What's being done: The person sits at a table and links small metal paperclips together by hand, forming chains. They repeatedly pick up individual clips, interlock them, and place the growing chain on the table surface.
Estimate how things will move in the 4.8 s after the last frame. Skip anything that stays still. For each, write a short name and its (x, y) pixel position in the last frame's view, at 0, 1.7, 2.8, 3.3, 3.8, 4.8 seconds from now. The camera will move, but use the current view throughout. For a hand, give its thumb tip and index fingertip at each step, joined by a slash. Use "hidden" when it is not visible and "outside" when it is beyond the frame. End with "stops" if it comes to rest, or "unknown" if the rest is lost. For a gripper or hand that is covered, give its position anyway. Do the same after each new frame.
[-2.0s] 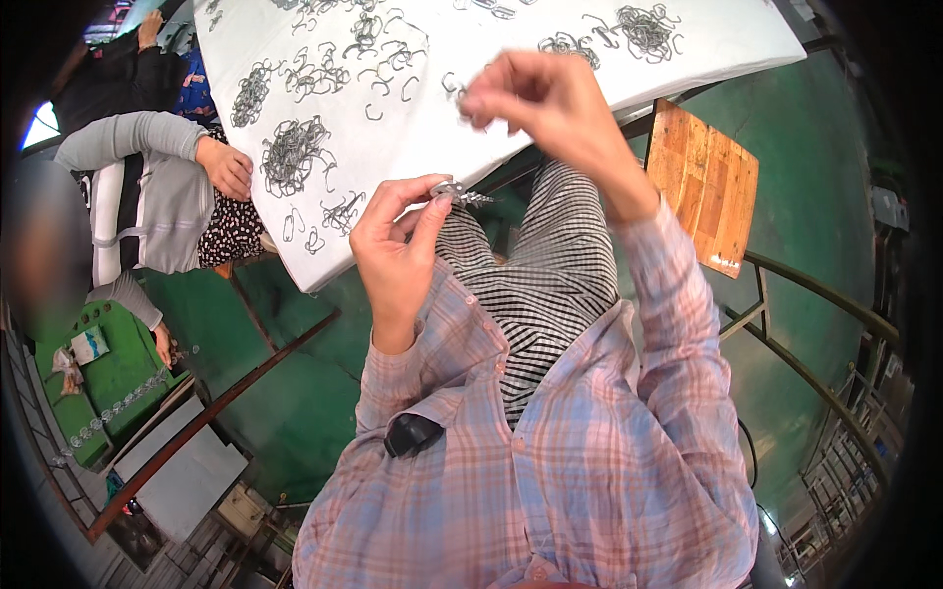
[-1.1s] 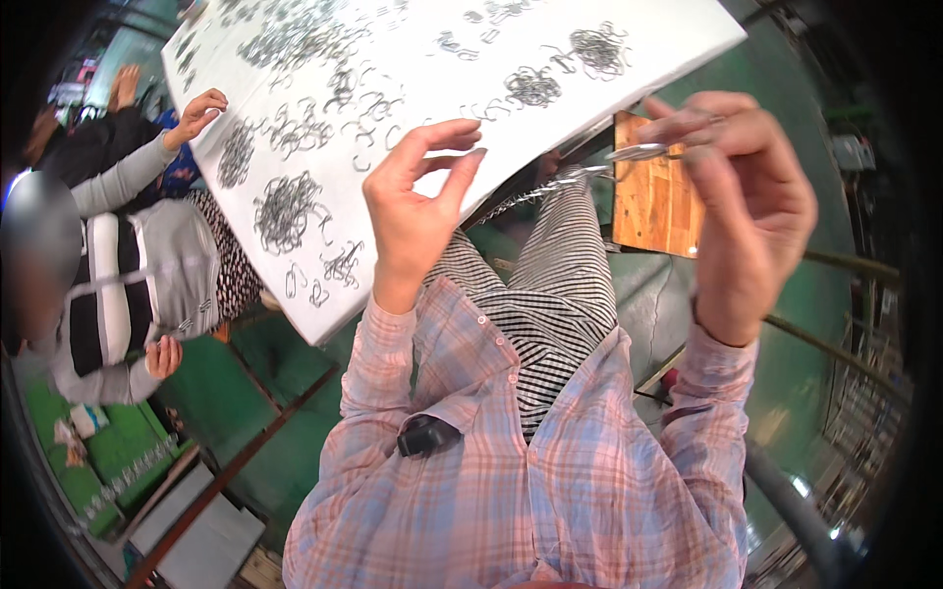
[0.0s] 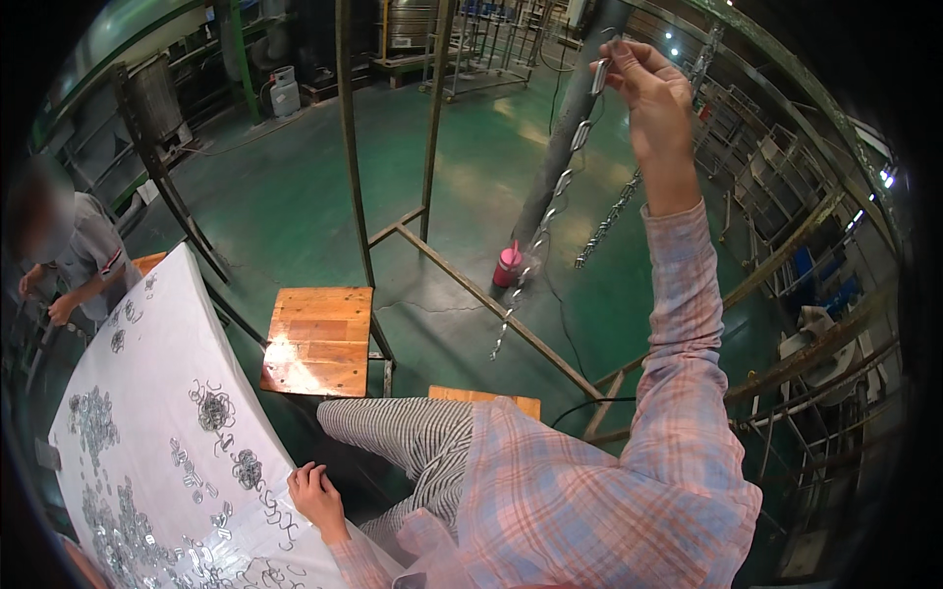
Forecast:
left hand: (322, 477)/(322, 470) (317, 490)/(319, 477) (361, 549)/(354, 547) (356, 556)/(348, 555) (334, 539)/(316, 547) (289, 580)/outside

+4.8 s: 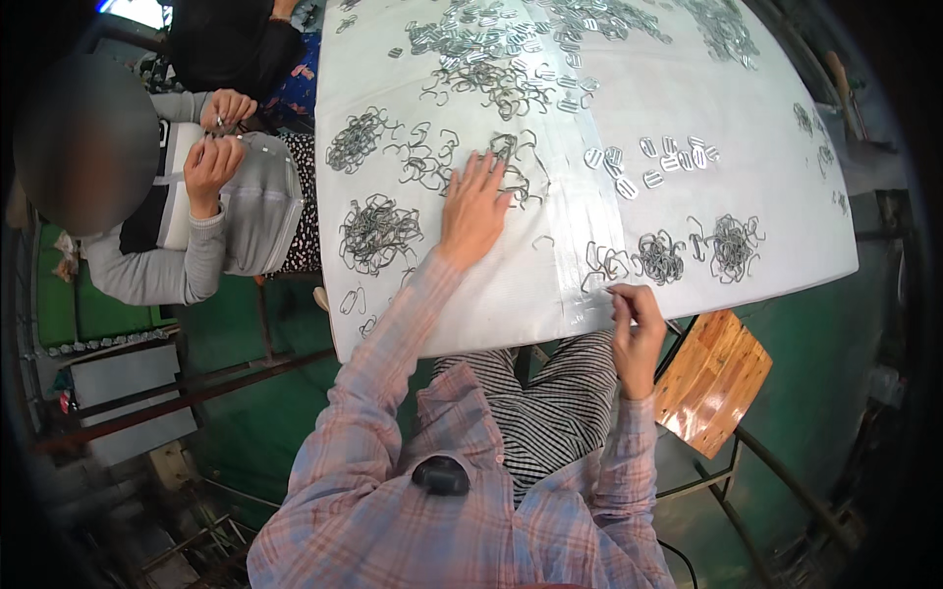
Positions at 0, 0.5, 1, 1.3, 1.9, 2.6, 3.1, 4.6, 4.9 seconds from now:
dark wire hook: (609, 292) (500, 297) (500, 300) (502, 300) (499, 300) (499, 303) (493, 299) hidden (501, 300)
left hand: (504, 187)/(496, 158) (492, 164)/(481, 161) (479, 156)/(469, 148) (497, 151)/(490, 144) (499, 159)/(492, 149) (500, 169)/(501, 159) (591, 168)/(597, 160) (689, 220)/(692, 197) (510, 158)/(506, 144)
right hand: (619, 299)/(614, 290) (512, 300)/(516, 299) (514, 304)/(518, 301) (516, 303)/(519, 301) (517, 304)/(517, 301) (518, 306)/(518, 301) (511, 311)/(512, 302) (507, 312)/(511, 293) (515, 299)/(517, 299)

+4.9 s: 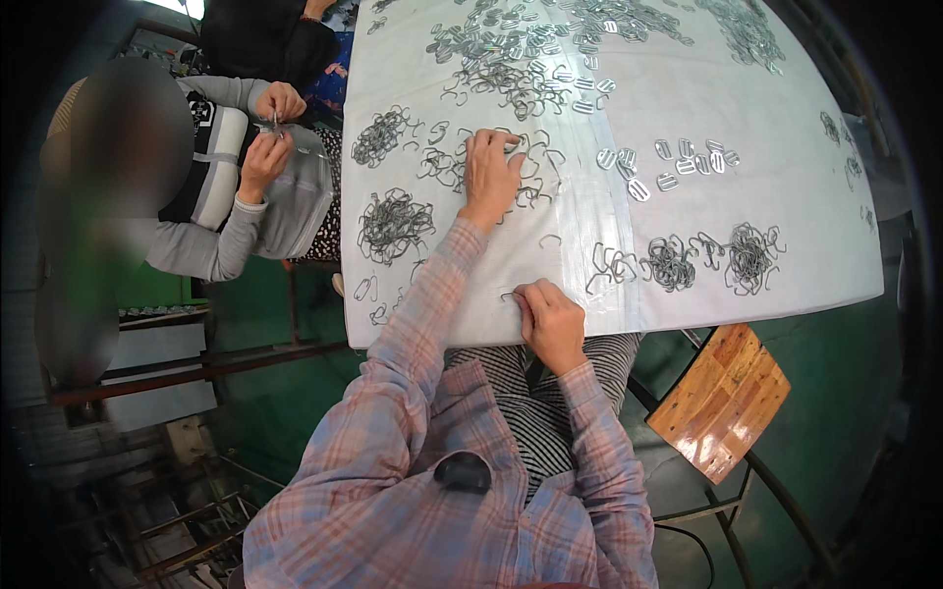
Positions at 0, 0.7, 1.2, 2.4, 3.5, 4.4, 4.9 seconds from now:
left hand: (526, 159)/(523, 145) (712, 245)/(717, 242) (707, 258)/(708, 236) (538, 255)/(536, 210) (574, 119)/(557, 85) (697, 195)/(707, 153) (687, 185)/(703, 170)

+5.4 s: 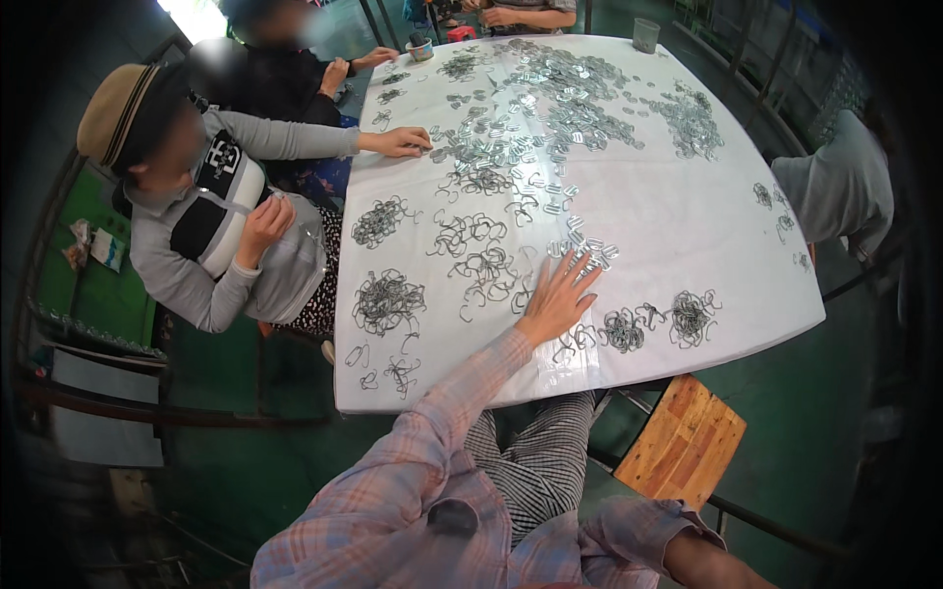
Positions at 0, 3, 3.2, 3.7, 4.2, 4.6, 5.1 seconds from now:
dark wire hook: hidden (599, 370) (609, 360) (582, 368) (585, 375) (546, 428) (533, 367)
silver oval buckle: hidden hidden hidden hidden hidden (567, 268) (522, 352)
silver oval buckle: hidden (554, 243) (574, 290) (554, 362) (554, 374) hidden hidden
left hand: (592, 300)/(598, 270) (554, 247)/(547, 238) (570, 294)/(567, 283) (557, 369)/(566, 347) (550, 371)/(568, 338) (565, 282)/(570, 264) (520, 355)/(528, 342)

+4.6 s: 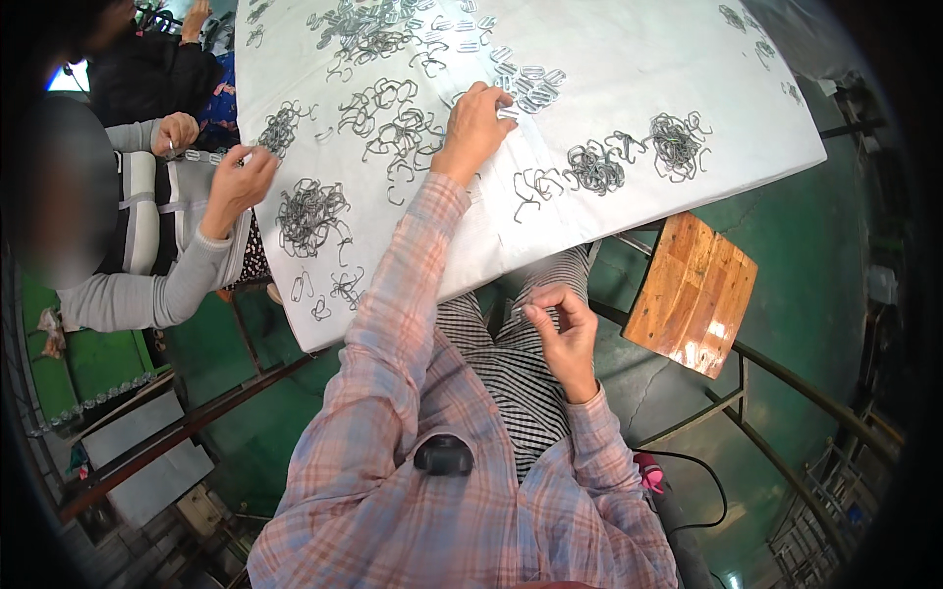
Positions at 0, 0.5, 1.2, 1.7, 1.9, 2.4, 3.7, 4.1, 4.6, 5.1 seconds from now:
dark wire hook: (528, 306) (489, 236) (390, 271) (434, 273) (464, 265) hidden hidden hidden hidden hidden
silver oval buckle: (505, 107) (470, 221) (379, 265) (427, 264) (458, 259) (513, 262) (548, 299) (547, 324) (523, 343) (522, 343)
dark wire hook: hidden hidden hidden (496, 187) (498, 240) (528, 256) (544, 289) hidden hidden hidden
left hand: (508, 124)/(508, 102) (467, 225)/(475, 206) (380, 275)/(375, 253) (424, 275)/(424, 253) (452, 268)/(449, 243) (504, 271)/(493, 252) (519, 130)/(523, 119) (534, 111)/(526, 92) (538, 182)/(533, 168) (520, 118)/(521, 100)
right hand: (525, 306)/(535, 307) (494, 252)/(503, 251) (459, 171)/(469, 169) (511, 188)/(499, 181) (504, 240)/(499, 237) (524, 268)/(537, 264) (548, 316)/(559, 315) (539, 334)/(549, 332) (523, 349)/(532, 346) (522, 348)/(531, 345)

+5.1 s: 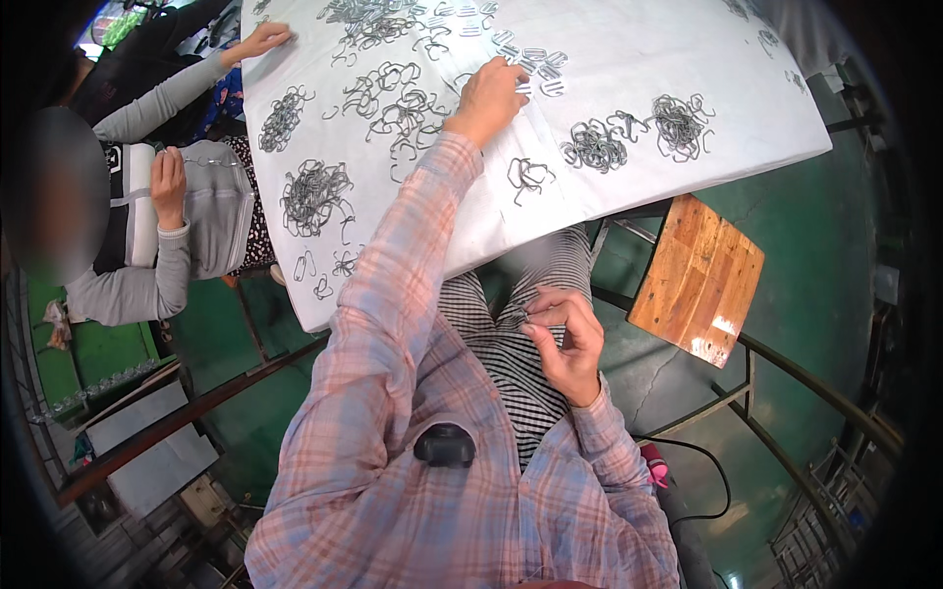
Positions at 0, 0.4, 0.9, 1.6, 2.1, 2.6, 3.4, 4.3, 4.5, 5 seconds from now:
silver oval buckle: (525, 318) (530, 280) hidden hidden hidden hidden hidden hidden hidden hidden
silver oval buckle: (523, 87) (519, 246) (496, 289) (479, 313) (486, 292) (501, 293) (528, 292) (529, 289) hidden hidden
dark wire hook: hidden hidden hidden (432, 197) (515, 303) (495, 286) (537, 270) (532, 278) (513, 290) (489, 288)
silver oval buckle: hidden hidden hidden hidden hidden hidden hidden (520, 273) (502, 283) (480, 281)
left hand: (523, 99)/(524, 82) (510, 253)/(510, 232) (481, 295)/(484, 282) (472, 315)/(472, 305) (483, 302)/(474, 286) (459, 270)/(462, 254) (523, 141)/(519, 131) (517, 281)/(520, 264) (499, 295)/(501, 276) (471, 293)/(472, 273)
right hand: (524, 324)/(533, 320) (527, 284)/(536, 284) (527, 255)/(530, 249) (442, 198)/(437, 187) (514, 301)/(518, 295) (504, 304)/(512, 295) (531, 306)/(540, 299) (528, 295)/(536, 289) (515, 299)/(518, 293) (490, 296)/(492, 291)

